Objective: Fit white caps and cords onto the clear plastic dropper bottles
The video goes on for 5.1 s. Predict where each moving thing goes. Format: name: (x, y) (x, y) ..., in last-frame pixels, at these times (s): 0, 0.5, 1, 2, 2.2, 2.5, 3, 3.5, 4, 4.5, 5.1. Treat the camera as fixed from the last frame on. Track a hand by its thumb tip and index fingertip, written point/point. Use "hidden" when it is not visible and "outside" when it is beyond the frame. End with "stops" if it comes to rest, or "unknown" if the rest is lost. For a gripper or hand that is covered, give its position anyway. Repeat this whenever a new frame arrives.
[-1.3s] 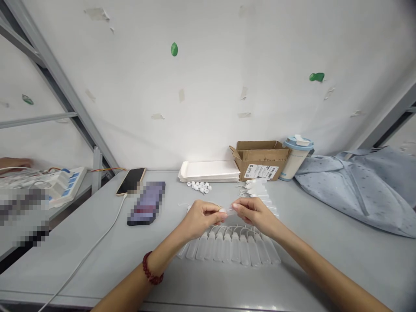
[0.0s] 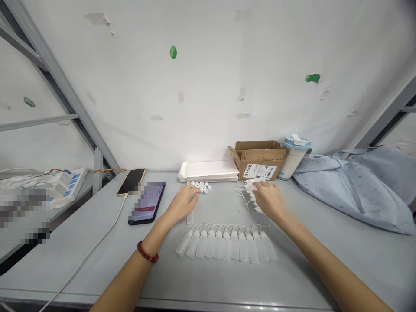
clear plastic dropper bottle: (190, 217) (190, 217) (190, 217) (190, 217) (185, 215) (192, 212) (224, 200) (223, 204) (222, 206) (226, 207) (227, 210)
small white cap: hidden hidden (206, 195) (192, 184) (191, 184) (192, 185) (207, 197) (216, 202) (216, 204) (220, 206) (221, 209)
left hand: (197, 195)/(202, 193) (205, 199)/(210, 195) (201, 202)/(211, 200) (195, 186)/(193, 183) (194, 186)/(192, 182) (194, 185)/(192, 182) (211, 199)/(210, 193) (218, 200)/(219, 200) (220, 199)/(219, 208) (222, 206)/(222, 204) (224, 207)/(223, 211)
right hand: (256, 190)/(253, 188) (255, 193)/(255, 192) (249, 193)/(249, 191) (191, 213)/(193, 204) (186, 214)/(190, 208) (196, 210)/(194, 208) (227, 199)/(223, 195) (228, 208)/(222, 203) (228, 212)/(219, 207) (226, 209)/(225, 208) (228, 201)/(230, 200)

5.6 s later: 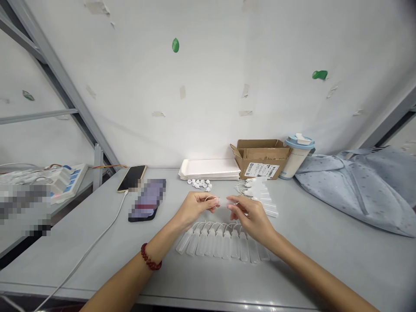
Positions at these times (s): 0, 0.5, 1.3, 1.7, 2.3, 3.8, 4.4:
left hand: (219, 201)/(220, 203) (219, 195)/(218, 209) (222, 200)/(221, 205) (221, 197)/(218, 215) (221, 205)/(221, 211) (204, 196)/(211, 196) (205, 197)/(205, 200)
right hand: (230, 204)/(225, 202) (233, 203)/(227, 198) (233, 200)/(227, 202) (234, 202)/(227, 199) (233, 199)/(230, 207) (265, 209)/(265, 215) (272, 244)/(283, 244)

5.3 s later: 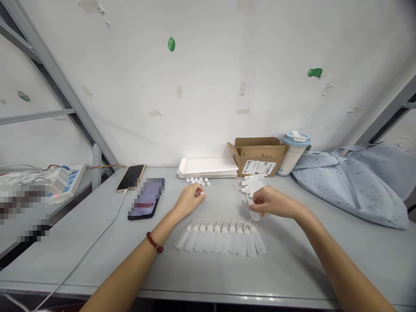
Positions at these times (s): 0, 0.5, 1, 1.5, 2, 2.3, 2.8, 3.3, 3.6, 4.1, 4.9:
clear plastic dropper bottle: (254, 211) (235, 205) (231, 205) (226, 202) stops
small white cap: (202, 192) (214, 197) (215, 199) stops
left hand: (204, 195)/(203, 193) (217, 198)/(215, 199) (218, 203)/(221, 198) (222, 205)/(221, 199) (221, 204)/(219, 199) (222, 206)/(219, 198) (221, 198)/(219, 209) (220, 198)/(219, 209) (222, 203)/(220, 208) (220, 199)/(219, 212) (220, 197)/(215, 209)
right hand: (252, 208)/(263, 214) (228, 205)/(231, 205) (227, 206)/(224, 205) (230, 205)/(219, 196) (228, 200)/(226, 200) (227, 198)/(227, 205) (227, 198)/(226, 203) (228, 196)/(227, 202) (228, 197)/(227, 204) (228, 196)/(227, 205) (228, 199)/(225, 200)

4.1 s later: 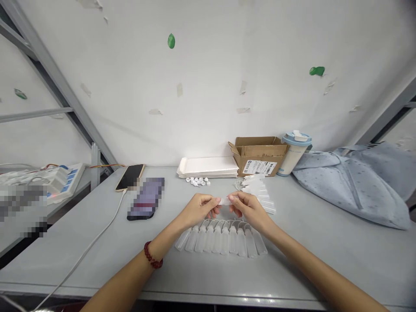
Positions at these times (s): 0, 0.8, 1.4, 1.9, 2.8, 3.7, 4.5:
clear plastic dropper bottle: (227, 202) (226, 200) (225, 201) (226, 202) (228, 197) (258, 180) (258, 183)
small white cap: (219, 202) (217, 200) (218, 200) (219, 202) (222, 197) (251, 180) (251, 183)
left hand: (221, 199)/(220, 212) (220, 197)/(216, 209) (221, 198)/(219, 208) (222, 201)/(219, 211) (213, 197)/(214, 200) (193, 190)/(200, 185) (188, 190)/(196, 185)
right hand: (229, 196)/(228, 205) (229, 199)/(225, 200) (230, 198)/(227, 205) (229, 200)/(227, 204) (232, 193)/(232, 200) (258, 180)/(256, 180) (257, 185)/(256, 183)

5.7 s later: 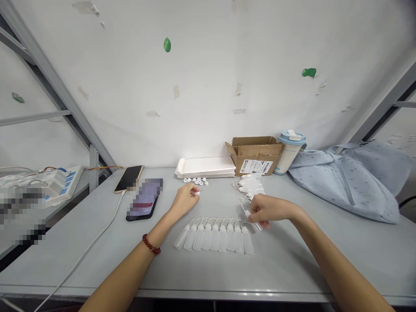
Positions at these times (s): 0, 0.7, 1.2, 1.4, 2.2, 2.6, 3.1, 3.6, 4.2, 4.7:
clear plastic dropper bottle: (254, 221) (227, 207) (226, 208) (225, 202) (224, 201) stops
small white cap: (197, 193) (215, 199) (218, 202) (218, 199) stops
left hand: (197, 196)/(199, 193) (217, 203)/(216, 197) (221, 205)/(218, 200) (220, 203)/(218, 198) (218, 202)/(219, 202) (219, 203)/(218, 200) (220, 202)/(220, 206) (218, 194)/(218, 207) (221, 201)/(221, 202) (217, 194)/(217, 207)
right hand: (252, 220)/(264, 226) (225, 208)/(229, 213) (226, 210)/(226, 212) (227, 207)/(222, 204) (229, 201)/(222, 200) (227, 200)/(222, 204) (227, 199)/(225, 201) (226, 198)/(224, 201) (227, 196)/(225, 201) (225, 201)/(224, 196)

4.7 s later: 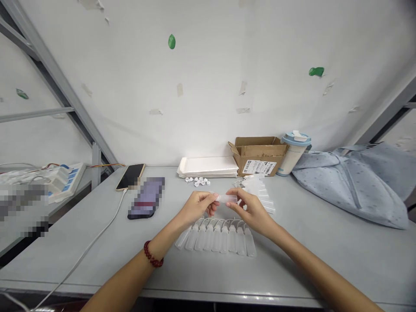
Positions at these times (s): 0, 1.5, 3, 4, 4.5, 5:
clear plastic dropper bottle: (227, 198) (229, 204) (259, 176) hidden hidden hidden
clear plastic dropper bottle: (250, 244) (250, 244) (250, 244) (250, 244) (250, 243) (251, 217)
small white cap: (218, 198) (222, 204) (252, 176) hidden hidden hidden
left hand: (220, 194)/(220, 207) (224, 208)/(222, 209) (195, 190)/(201, 187) (202, 190)/(206, 186) (204, 190)/(207, 187) (207, 191)/(210, 187)
right hand: (228, 201)/(227, 196) (230, 198)/(233, 206) (258, 176)/(259, 173) (251, 223)/(263, 232) (252, 238)/(270, 245) (246, 214)/(262, 224)

